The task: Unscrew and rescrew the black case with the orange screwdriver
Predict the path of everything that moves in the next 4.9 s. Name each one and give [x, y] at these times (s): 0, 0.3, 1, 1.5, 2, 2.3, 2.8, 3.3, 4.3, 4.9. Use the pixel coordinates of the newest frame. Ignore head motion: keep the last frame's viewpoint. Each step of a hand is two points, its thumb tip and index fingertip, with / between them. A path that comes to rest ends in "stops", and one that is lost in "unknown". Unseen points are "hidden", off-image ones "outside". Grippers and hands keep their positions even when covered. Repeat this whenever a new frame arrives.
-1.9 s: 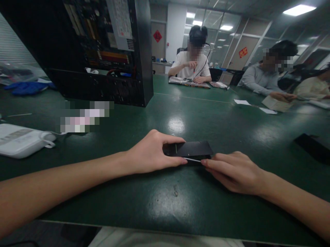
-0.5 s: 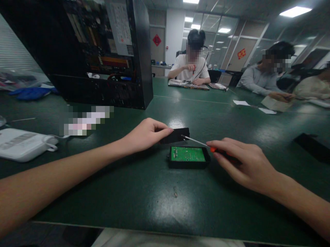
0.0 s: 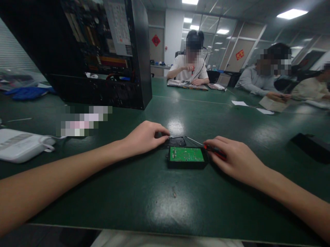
orange and black screwdriver: [207, 146] [204, 148] [209, 159] stops
black case with green circuit board: [187, 157] [187, 157] [182, 157] [260, 123] outside outside hidden hidden hidden hidden
flat black case lid: [173, 141] [173, 143] [173, 143] [173, 143] [176, 141] [182, 150] [199, 191] outside outside outside
left hand: [167, 138]/[170, 137] [168, 139]/[170, 139] [168, 141]/[168, 143] [168, 141]/[169, 143] [171, 140]/[173, 139] [176, 145]/[180, 144] [187, 174]/[192, 173] [189, 179]/[201, 177] [187, 181]/[196, 184] [187, 181]/[194, 182]
right hand: [210, 153]/[203, 146] [210, 154]/[202, 148] [191, 171]/[183, 148] [260, 132]/[265, 107] outside [317, 149]/[320, 145] [190, 176]/[167, 163] outside outside outside

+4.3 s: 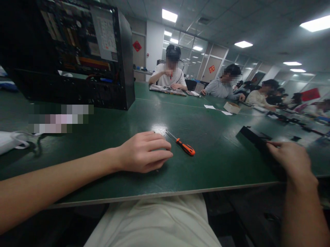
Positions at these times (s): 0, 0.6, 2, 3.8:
flat black case lid: [273, 148] [272, 148] [257, 138] [257, 138]
right hand: [266, 144]/[270, 146] [267, 142]/[271, 145] [198, 183]/[189, 167] [244, 127]/[247, 127]

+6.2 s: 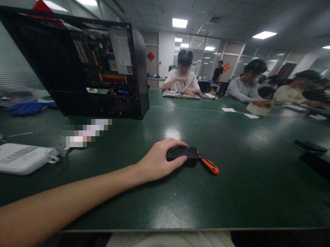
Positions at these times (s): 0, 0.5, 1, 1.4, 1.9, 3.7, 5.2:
orange and black screwdriver: [206, 163] [206, 163] [206, 163] [203, 158] [214, 128] hidden [199, 139]
black case with green circuit board: [185, 161] [186, 162] [185, 163] [185, 164] [185, 164] [186, 168] [186, 168]
flat black case lid: [184, 152] [184, 153] [184, 154] [184, 156] [184, 156] [184, 160] [184, 160]
left hand: [185, 158]/[187, 149] [187, 158]/[189, 148] [189, 160]/[191, 150] [188, 163]/[189, 151] [188, 162]/[188, 148] [185, 171]/[190, 156] [183, 171]/[188, 157]

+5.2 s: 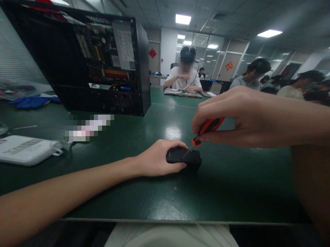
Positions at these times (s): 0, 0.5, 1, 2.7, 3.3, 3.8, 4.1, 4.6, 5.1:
orange and black screwdriver: [202, 133] [199, 132] [199, 136] hidden [228, 150] [226, 149] [216, 149] [217, 155] [219, 162]
black case with green circuit board: [187, 164] [187, 163] [187, 164] [183, 171] [184, 172] [184, 172] [184, 173] [184, 183] [185, 195]
flat black case lid: [185, 156] [185, 155] [185, 155] [182, 162] [183, 163] [183, 164] [183, 164] [184, 174] [185, 185]
left hand: [184, 167]/[189, 153] [186, 167]/[189, 154] [185, 166]/[190, 154] [177, 172]/[189, 157] [189, 179]/[194, 160] [190, 179]/[195, 159] [189, 180]/[192, 159] [188, 195]/[195, 174] [186, 206]/[199, 186]
right hand: [206, 139]/[200, 140] [201, 139]/[187, 140] [200, 145]/[189, 141] unknown

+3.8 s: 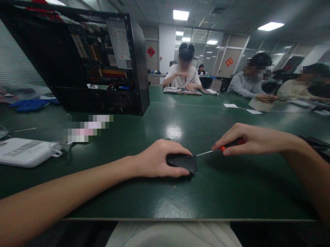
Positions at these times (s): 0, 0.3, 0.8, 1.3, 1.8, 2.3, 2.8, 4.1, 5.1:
orange and black screwdriver: [225, 147] [215, 147] [217, 152] [218, 160] [216, 174] [221, 148] [202, 148] [206, 147] [206, 149]
black case with green circuit board: [183, 171] [183, 171] [183, 182] [184, 194] [185, 191] [183, 165] [185, 159] [182, 152] [182, 152]
flat black case lid: [182, 163] [182, 163] [182, 173] [183, 183] [186, 181] [183, 157] [183, 151] [180, 144] [180, 143]
left hand: [189, 177]/[194, 157] [188, 179]/[191, 158] [187, 193]/[194, 172] [185, 205]/[198, 185] [189, 203]/[200, 181] [191, 172]/[193, 154] [188, 161]/[188, 143] [179, 152]/[180, 139] [179, 152]/[181, 139]
right hand: [224, 157]/[210, 152] [216, 154]/[205, 151] [218, 161]/[207, 158] [220, 166]/[212, 166] [223, 182]/[213, 182] [220, 155]/[215, 156] [200, 156]/[194, 153] [208, 153]/[205, 152] [207, 155]/[203, 154]

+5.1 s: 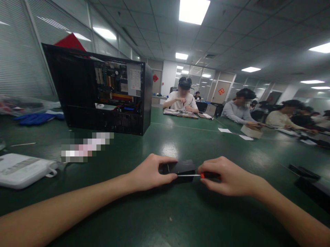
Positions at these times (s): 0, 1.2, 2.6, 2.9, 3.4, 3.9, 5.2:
orange and black screwdriver: [203, 176] [203, 175] [195, 180] [195, 180] [196, 175] [197, 170] [194, 165]
flat black case lid: [178, 167] [179, 167] [177, 170] [178, 170] [178, 168] [177, 165] [164, 163]
left hand: [177, 177]/[179, 163] [177, 176]/[179, 162] [176, 180]/[181, 165] [176, 179]/[182, 165] [177, 175]/[183, 166] [176, 167]/[181, 164] [160, 152]/[163, 152]
right hand: [205, 182]/[200, 181] [203, 181]/[199, 180] [193, 187]/[190, 183] [194, 187]/[191, 182] [196, 181]/[193, 177] [196, 177]/[193, 172] [199, 171]/[193, 169]

